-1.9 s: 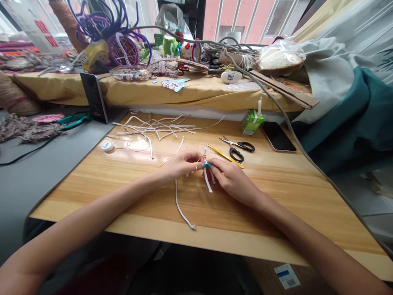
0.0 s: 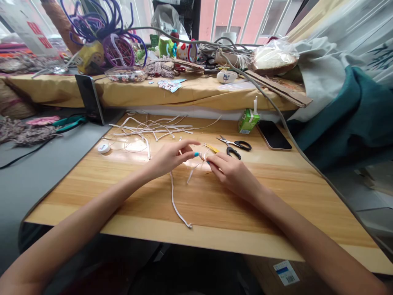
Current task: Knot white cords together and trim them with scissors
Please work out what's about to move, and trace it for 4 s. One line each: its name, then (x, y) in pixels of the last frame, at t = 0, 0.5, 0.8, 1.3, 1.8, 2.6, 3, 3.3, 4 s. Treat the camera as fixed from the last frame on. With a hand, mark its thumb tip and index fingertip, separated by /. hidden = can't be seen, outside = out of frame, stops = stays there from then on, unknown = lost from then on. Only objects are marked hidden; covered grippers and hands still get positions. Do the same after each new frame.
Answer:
left hand: (194, 154)/(198, 148) (197, 158)/(199, 159) (197, 160)/(198, 161) (198, 155)/(200, 156) (199, 153)/(203, 149) (195, 157)/(194, 161) (195, 153)/(201, 139) (200, 162)/(202, 160) (200, 164)/(203, 166)
right hand: (210, 165)/(203, 162) (204, 162)/(200, 166) (207, 163)/(201, 165) (207, 161)/(202, 160) (209, 162)/(202, 165) (214, 159)/(215, 165) (210, 162)/(209, 170) (206, 164)/(205, 171) (205, 163)/(204, 168)

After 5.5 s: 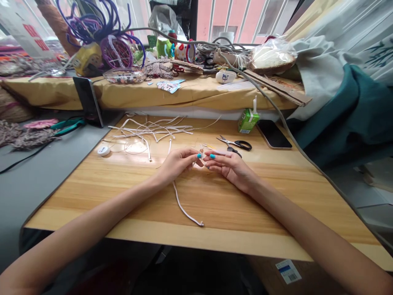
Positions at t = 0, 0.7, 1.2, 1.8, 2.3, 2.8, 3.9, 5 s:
short knotted white cord: (204, 157) (205, 161) (206, 161) (206, 168) (206, 165) (207, 158) (207, 150) (207, 159)
left hand: (202, 155)/(203, 160) (202, 164)/(203, 169) (200, 165)/(203, 168) (201, 158)/(198, 141) (202, 157)/(203, 159) (196, 160)/(201, 164) (195, 154)/(193, 158) (201, 161)/(198, 167)
right hand: (211, 158)/(206, 154) (207, 167)/(204, 168) (209, 162)/(207, 161) (214, 162)/(209, 162) (204, 167)/(200, 167) (217, 160)/(212, 162) (210, 162)/(203, 160) (212, 160)/(204, 151)

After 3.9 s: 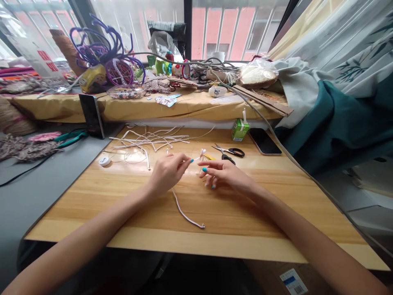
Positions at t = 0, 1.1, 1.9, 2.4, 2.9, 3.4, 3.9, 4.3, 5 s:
short knotted white cord: (201, 158) (202, 167) (200, 168) (199, 166) (195, 153) (202, 162) (200, 170) (202, 173) (199, 167)
left hand: (190, 162)/(188, 166) (196, 168)/(194, 175) (195, 167)/(199, 167) (192, 165)/(194, 165) (186, 160)/(186, 163) (200, 170)/(202, 175) (198, 170)/(198, 165) (190, 164)/(193, 163) (198, 168)/(201, 168)
right hand: (204, 169)/(198, 167) (206, 167)/(199, 159) (208, 167)/(201, 168) (205, 168)/(200, 157) (211, 158)/(207, 158) (207, 161)/(203, 163) (204, 163)/(205, 170) (204, 166)/(201, 166) (201, 169)/(201, 169)

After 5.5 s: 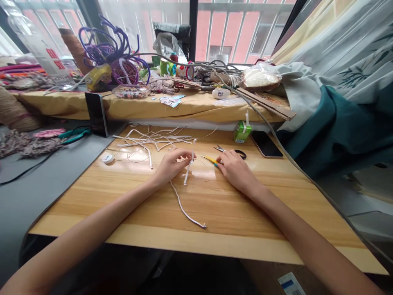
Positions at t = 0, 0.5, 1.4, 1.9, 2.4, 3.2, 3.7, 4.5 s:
short knotted white cord: (190, 162) (197, 155) (195, 157) (190, 161) (190, 162) (193, 159) (199, 155) (195, 153)
yellow tweezers: (213, 161) (228, 145) (209, 172) (203, 167) (202, 171) (205, 172) (208, 172) (205, 170)
left hand: (192, 159)/(195, 159) (184, 155)/(198, 150) (201, 168)/(200, 174) (193, 159)/(195, 162) (193, 161)/(195, 163) (200, 168)/(201, 168) (205, 176)/(208, 171) (199, 168)/(198, 174)
right hand: (217, 165)/(217, 164) (221, 149)/(219, 153) (199, 175)/(202, 182) (216, 171)/(199, 164) (214, 173)/(199, 169) (212, 171)/(208, 176) (217, 173)/(212, 178) (208, 173)/(207, 174)

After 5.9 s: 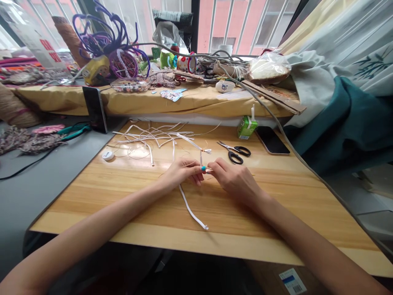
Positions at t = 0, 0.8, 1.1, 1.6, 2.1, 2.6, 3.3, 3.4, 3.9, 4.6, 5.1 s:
short knotted white cord: (201, 152) (201, 151) (201, 160) (204, 157) (202, 162) (194, 167) (193, 164) (193, 164) (193, 163) (195, 166) (197, 166)
yellow tweezers: (214, 170) (230, 170) (232, 166) (213, 169) (226, 170) (220, 175) (205, 172) (204, 171) (204, 167) stops
left hand: (206, 168)/(203, 175) (206, 166)/(201, 174) (205, 167)/(200, 171) (207, 169)/(203, 173) (189, 145)/(189, 142) (191, 156)/(194, 158) (194, 153)/(193, 154) (194, 153)/(193, 154) (195, 154)/(193, 156) (198, 157)/(195, 158) (199, 158)/(198, 158)
right hand: (211, 171)/(209, 169) (213, 168)/(209, 168) (212, 169)/(209, 168) (216, 170)/(210, 171) (214, 169)/(208, 170) (206, 176)/(202, 177) (206, 172)/(206, 176) (205, 171)/(205, 172) (206, 168)/(202, 167) (204, 172)/(201, 170) (206, 167)/(202, 166)

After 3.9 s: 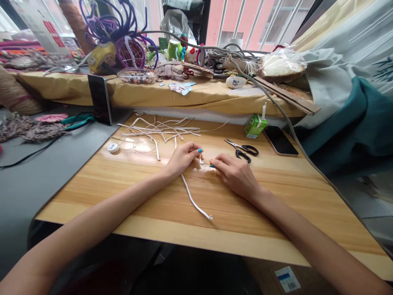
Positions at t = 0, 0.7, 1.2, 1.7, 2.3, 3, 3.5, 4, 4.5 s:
short knotted white cord: (201, 160) (203, 163) (205, 163) (204, 166) (203, 163) (211, 169) (205, 159) (211, 164) (212, 167)
yellow tweezers: (212, 165) (211, 164) (213, 164) (213, 167) (211, 163) (215, 164) (239, 153) (229, 160) (227, 162)
left hand: (203, 151)/(202, 152) (207, 154)/(204, 155) (208, 155)/(206, 155) (205, 155)/(204, 156) (204, 156)/(205, 156) (206, 163)/(209, 164) (197, 154)/(198, 158) (208, 159)/(211, 164) (209, 164)/(211, 167)
right hand: (215, 166)/(209, 165) (212, 169)/(208, 167) (214, 165)/(210, 163) (211, 167)/(210, 168) (215, 167)/(211, 173) (217, 166)/(216, 174) (229, 154)/(229, 158) (219, 164)/(212, 163) (218, 165)/(212, 168)

